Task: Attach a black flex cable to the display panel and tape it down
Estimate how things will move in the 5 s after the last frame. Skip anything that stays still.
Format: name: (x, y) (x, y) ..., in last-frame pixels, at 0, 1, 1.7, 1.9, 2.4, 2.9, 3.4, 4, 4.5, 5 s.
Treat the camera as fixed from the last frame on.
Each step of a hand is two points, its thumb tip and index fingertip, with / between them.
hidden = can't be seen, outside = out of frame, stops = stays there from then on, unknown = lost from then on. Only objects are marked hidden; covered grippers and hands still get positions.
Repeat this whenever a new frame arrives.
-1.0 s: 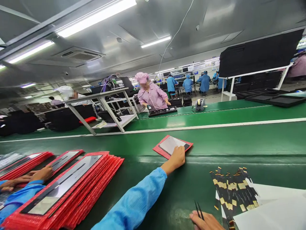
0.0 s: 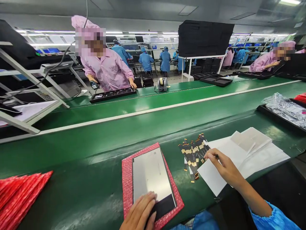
black tweezers: (214, 157) (204, 154) (207, 150) (207, 149) (203, 150) (164, 172) (155, 184) stops
black flex cable: hidden hidden (198, 145) (201, 146) (196, 147) (156, 169) (146, 181) stops
left hand: (153, 215)/(156, 202) (149, 216)/(153, 202) (151, 214)/(153, 205) (150, 214)/(154, 205) (148, 219)/(145, 197) (147, 223)/(140, 201) (147, 224)/(141, 204) (146, 224)/(141, 204) (148, 225)/(149, 206) outside/(150, 214)
right hand: (209, 156)/(206, 159) (197, 159)/(199, 160) (199, 155)/(205, 158) (198, 154)/(203, 158) (193, 156)/(198, 160) (156, 181)/(161, 186) (147, 193)/(152, 198) stops

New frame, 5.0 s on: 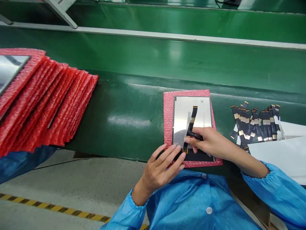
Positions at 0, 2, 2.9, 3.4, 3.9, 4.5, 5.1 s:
black tweezers: (195, 135) outside outside outside outside outside (288, 181)
white tape backing sheet: (280, 159) (280, 159) outside outside (281, 161) (281, 165) (273, 160)
right hand: (187, 140)/(194, 147) outside outside outside outside (296, 183)/(280, 175) (275, 178)/(269, 175)

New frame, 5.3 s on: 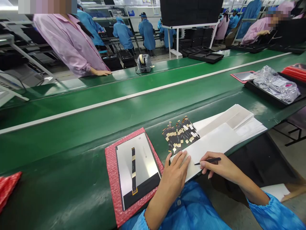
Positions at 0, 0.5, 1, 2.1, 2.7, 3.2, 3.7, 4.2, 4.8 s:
black tweezers: (208, 161) (208, 160) (235, 192) (188, 172) (174, 172) (173, 171) (172, 171) stops
grey tape strip: hidden (192, 169) (195, 180) (158, 180) (146, 183) stops
left hand: (187, 168)/(193, 158) (182, 169)/(191, 156) (183, 159)/(188, 153) (150, 189)/(150, 198) (139, 194)/(137, 204) stops
right hand: (201, 164)/(201, 165) (201, 163)/(202, 166) (225, 198)/(219, 194) (179, 175)/(178, 178) (165, 176)/(166, 177) (165, 176)/(165, 178) (165, 175)/(162, 176) stops

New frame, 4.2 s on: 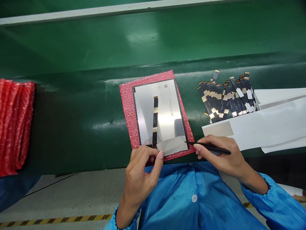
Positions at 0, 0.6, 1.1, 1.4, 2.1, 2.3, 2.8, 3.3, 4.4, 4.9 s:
left hand: (162, 154)/(159, 162) (162, 154)/(158, 161) (163, 154)/(159, 161) (163, 153)/(159, 161) (163, 153)/(159, 160) (163, 153)/(159, 160) (163, 153)/(160, 159) (163, 153)/(160, 159) (168, 162)/(170, 148) (163, 172)/(163, 155)

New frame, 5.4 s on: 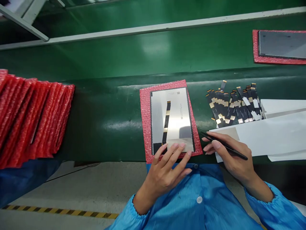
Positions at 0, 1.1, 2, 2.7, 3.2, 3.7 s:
display panel on red bubble wrap: (171, 121) (171, 121) (171, 124) (171, 125) stops
black tweezers: (224, 146) (225, 151) (207, 154) (210, 167) (211, 161) (206, 156)
left hand: (188, 170)/(191, 154) (189, 157)/(189, 139) (170, 155)/(173, 141) (170, 161)/(172, 148) (168, 157)/(169, 144) (144, 102)/(146, 107)
right hand: (214, 144)/(208, 134) (212, 152)/(207, 143) (201, 158)/(186, 155) (201, 167)/(190, 166) (202, 163)/(193, 168) (197, 159)/(192, 158)

